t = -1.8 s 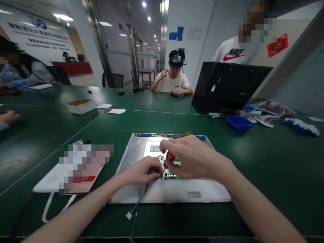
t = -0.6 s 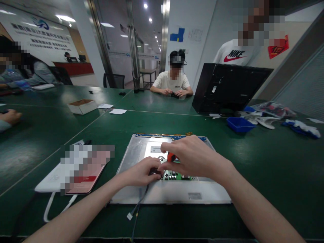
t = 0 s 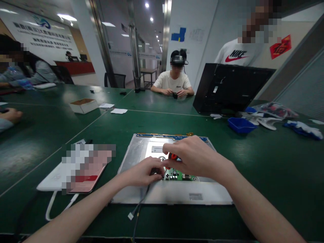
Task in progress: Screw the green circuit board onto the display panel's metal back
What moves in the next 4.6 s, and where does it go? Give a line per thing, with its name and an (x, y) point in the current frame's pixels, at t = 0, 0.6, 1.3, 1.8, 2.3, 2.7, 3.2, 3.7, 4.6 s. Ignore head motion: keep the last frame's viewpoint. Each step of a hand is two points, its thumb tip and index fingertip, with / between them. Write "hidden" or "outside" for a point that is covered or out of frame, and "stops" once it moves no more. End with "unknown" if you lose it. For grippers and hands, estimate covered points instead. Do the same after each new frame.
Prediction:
right hand: (166, 161)/(171, 159) (168, 160)/(170, 158) (170, 163)/(166, 157) (169, 162)/(164, 156) (167, 160)/(167, 157) (165, 164)/(167, 157) (166, 162)/(169, 160) (166, 161)/(165, 153) (166, 164)/(168, 158)

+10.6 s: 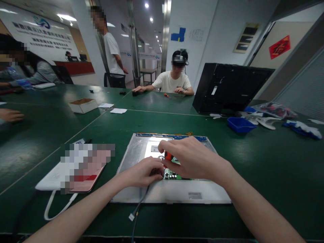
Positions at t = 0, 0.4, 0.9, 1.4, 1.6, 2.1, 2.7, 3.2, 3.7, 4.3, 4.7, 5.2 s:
orange and black screwdriver: (168, 158) (168, 157) (168, 157) (168, 158) (167, 158) (167, 158) (169, 156) (172, 154) (191, 134) (196, 143) (197, 139) (200, 138)
left hand: (162, 178)/(163, 178) (161, 177)/(162, 176) (162, 177)/(162, 177) (161, 177)/(162, 178) (160, 177)/(162, 178) (161, 177)/(163, 178) (161, 177)/(162, 178) (161, 180)/(162, 178) (160, 161)/(159, 161) (166, 150)/(166, 148) (173, 148)/(175, 149) (187, 158)/(189, 160)
right hand: (166, 160)/(164, 156) (167, 159)/(163, 153) (166, 159)/(164, 154) (166, 160)/(164, 155) (165, 160)/(164, 156) (166, 160)/(162, 155) (164, 159)/(163, 153) (167, 157)/(167, 151) (192, 136)/(201, 134) (198, 142)/(198, 141) (200, 140)/(201, 140) (203, 138)/(203, 139)

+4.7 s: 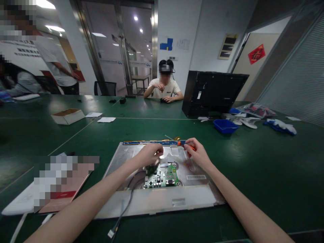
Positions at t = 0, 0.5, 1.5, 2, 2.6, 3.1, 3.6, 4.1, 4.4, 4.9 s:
left hand: (160, 154)/(162, 155) (174, 164)/(176, 165) (174, 164)/(174, 164) (175, 165)/(174, 164) (175, 164)/(175, 164) (176, 166)/(176, 165) (175, 166)/(175, 165) stops
right hand: (184, 145)/(186, 145) (187, 143)/(188, 143) (185, 146)/(186, 146) (185, 146)/(186, 146) (184, 147)/(186, 146) (189, 140)/(194, 136) (190, 131)/(193, 134) (189, 142)/(193, 134) (187, 144)/(190, 133) (179, 147)/(183, 136)

